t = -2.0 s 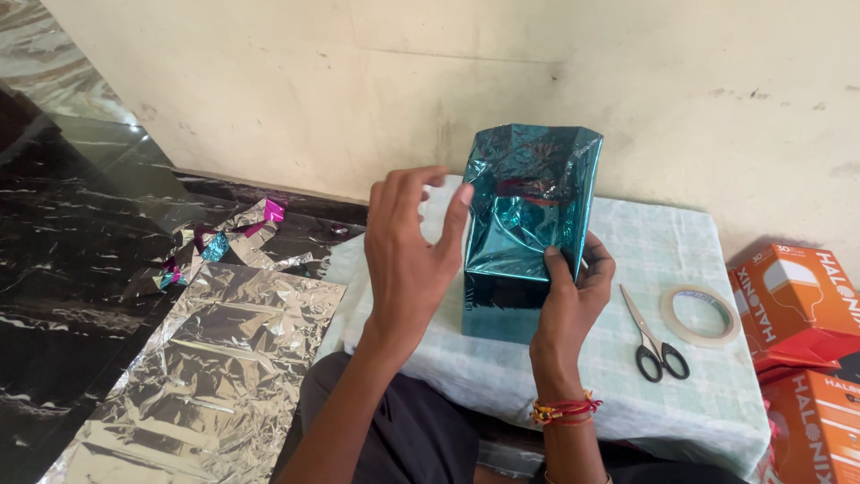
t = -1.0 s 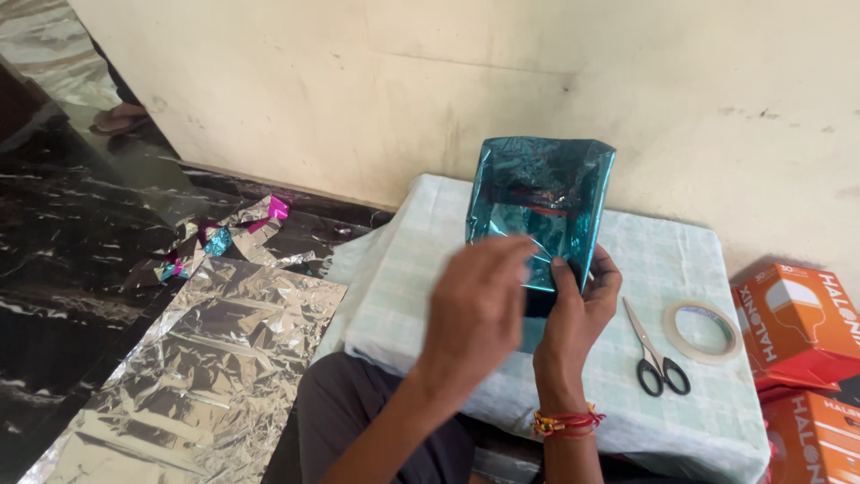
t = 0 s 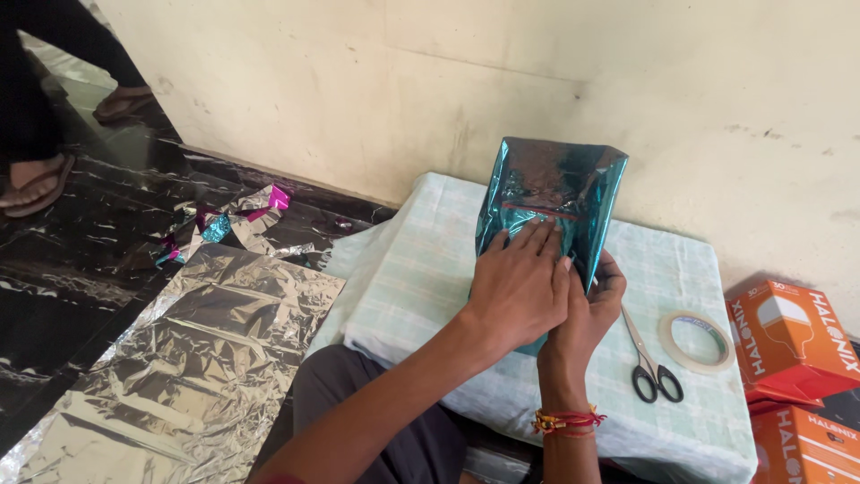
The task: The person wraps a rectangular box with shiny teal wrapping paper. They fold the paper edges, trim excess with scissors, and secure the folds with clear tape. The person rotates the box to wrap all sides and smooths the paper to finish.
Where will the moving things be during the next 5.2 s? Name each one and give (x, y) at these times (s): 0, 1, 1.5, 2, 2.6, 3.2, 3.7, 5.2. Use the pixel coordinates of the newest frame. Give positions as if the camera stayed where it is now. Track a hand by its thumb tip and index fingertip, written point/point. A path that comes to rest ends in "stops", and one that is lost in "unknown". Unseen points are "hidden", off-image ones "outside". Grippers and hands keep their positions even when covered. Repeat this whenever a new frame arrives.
left hand: (564, 262)/(554, 230) (514, 250)/(446, 199) (489, 203)/(471, 167) (558, 275)/(554, 244) (564, 275)/(544, 233) (544, 264)/(534, 227) (541, 268)/(531, 226) (538, 269)/(522, 222)
right hand: (570, 261)/(591, 253) (564, 265)/(591, 254) (566, 266)/(595, 254) (568, 268)/(591, 257) (570, 263)/(594, 251) (566, 260)/(596, 249) (574, 264)/(607, 252) (556, 280)/(592, 238)

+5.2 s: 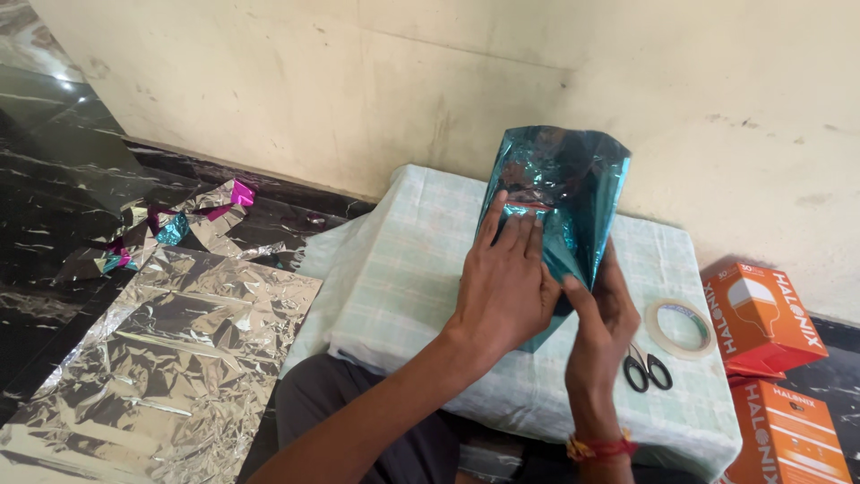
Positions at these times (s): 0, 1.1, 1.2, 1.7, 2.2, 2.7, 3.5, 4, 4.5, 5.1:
left hand: (551, 267)/(530, 217) (566, 271)/(572, 227) (566, 270)/(573, 226) (559, 280)/(552, 236) (555, 272)/(536, 243) (554, 268)/(541, 228) (553, 217)/(545, 185) (600, 239)/(536, 248) (567, 218)/(536, 232) (553, 118)/(534, 134)
right hand: (568, 279)/(602, 233) (575, 296)/(598, 272) (576, 298)/(599, 273) (565, 301)/(586, 271) (574, 301)/(574, 276) (571, 299)/(571, 281) (574, 296)/(575, 280) stops

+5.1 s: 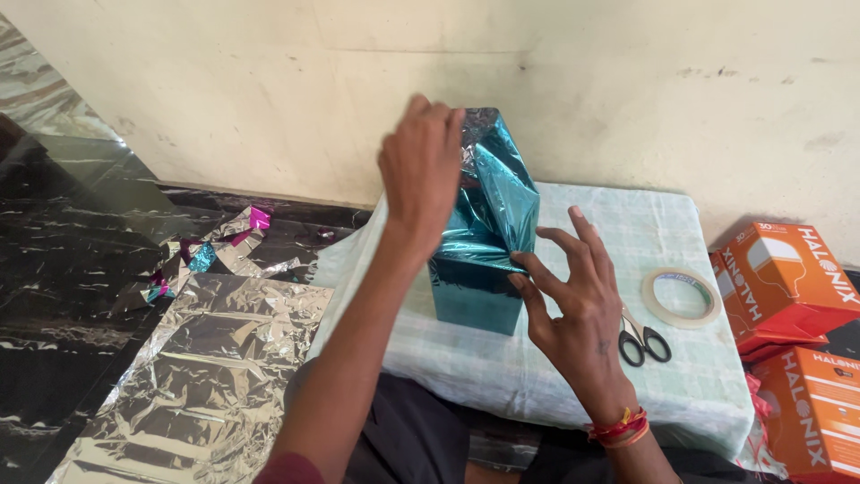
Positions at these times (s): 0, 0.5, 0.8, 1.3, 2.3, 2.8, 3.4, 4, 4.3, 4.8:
left hand: (462, 108)/(451, 126) (524, 287)/(522, 200) (515, 292)/(497, 188) (516, 285)/(463, 159) (470, 309)/(457, 207) (510, 320)/(499, 215) (500, 275)/(460, 169) (528, 279)/(456, 175) (530, 275)/(488, 198) (523, 283)/(459, 195)
right hand: (518, 278)/(514, 261) (525, 280)/(515, 256) (520, 277)/(513, 259) (518, 276)/(516, 256) (519, 277)/(517, 257) (521, 277)/(516, 255) (517, 275)/(515, 255) (521, 275)/(513, 252) (520, 275)/(510, 252) (518, 286)/(541, 231)

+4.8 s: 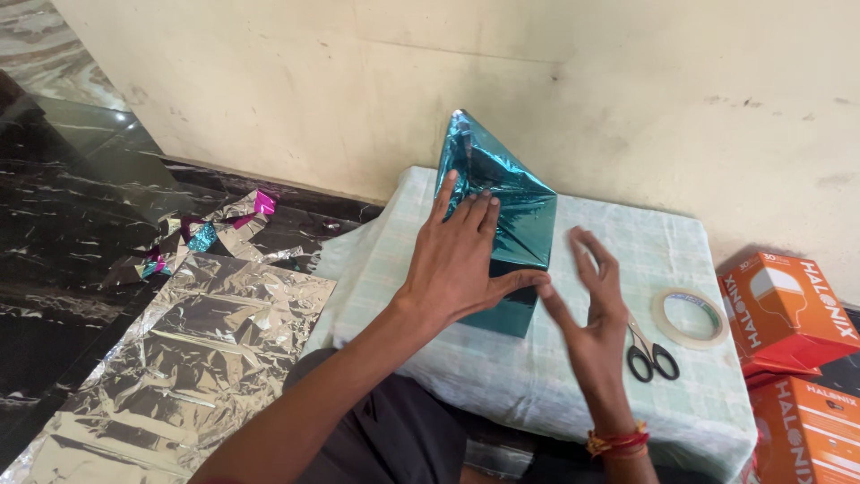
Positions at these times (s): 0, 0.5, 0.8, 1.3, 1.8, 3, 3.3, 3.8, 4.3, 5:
left hand: (546, 287)/(486, 196) (523, 298)/(497, 204) (524, 289)/(517, 209) (518, 217)/(504, 176) (519, 216)/(511, 151) (535, 209)/(529, 136) (527, 204)/(519, 166) (538, 206)/(519, 143) stops
right hand: (540, 290)/(567, 239) (571, 234)/(549, 221) (529, 286)/(566, 258) (508, 286)/(534, 269) (517, 250)/(549, 238) (516, 255)/(545, 240) (542, 250)/(557, 237) (554, 222)/(574, 231) (568, 125)/(575, 105) (593, 33)/(592, 24)

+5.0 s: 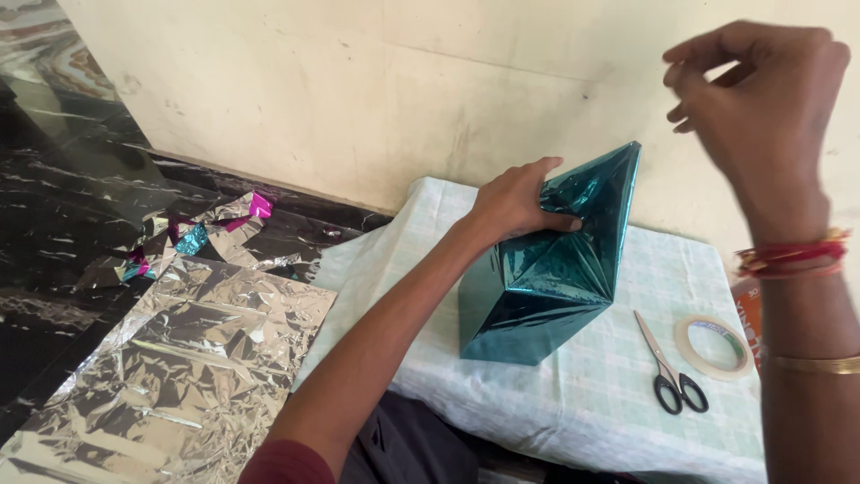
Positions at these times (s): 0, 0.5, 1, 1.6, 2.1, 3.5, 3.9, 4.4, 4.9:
box wrapped in shiny teal paper: (543, 268) (540, 270) (541, 270) (539, 268) (535, 267) (533, 271) (526, 275) stops
left hand: (579, 234)/(553, 158) (576, 235)/(553, 154) (575, 234)/(548, 156) (573, 234)/(545, 155) (570, 232)/(546, 154) (560, 231)/(545, 159) (553, 228)/(545, 159) (546, 217)/(542, 161) (536, 216)/(532, 175)
right hand: (678, 60)/(673, 50) (575, 174)/(574, 163) (630, 85)/(629, 73) (630, 145)/(613, 142) (696, 151)/(697, 133) (533, 298)/(582, 255) (501, 303)/(559, 258) (478, 300)/(538, 255) (473, 292)/(526, 251)

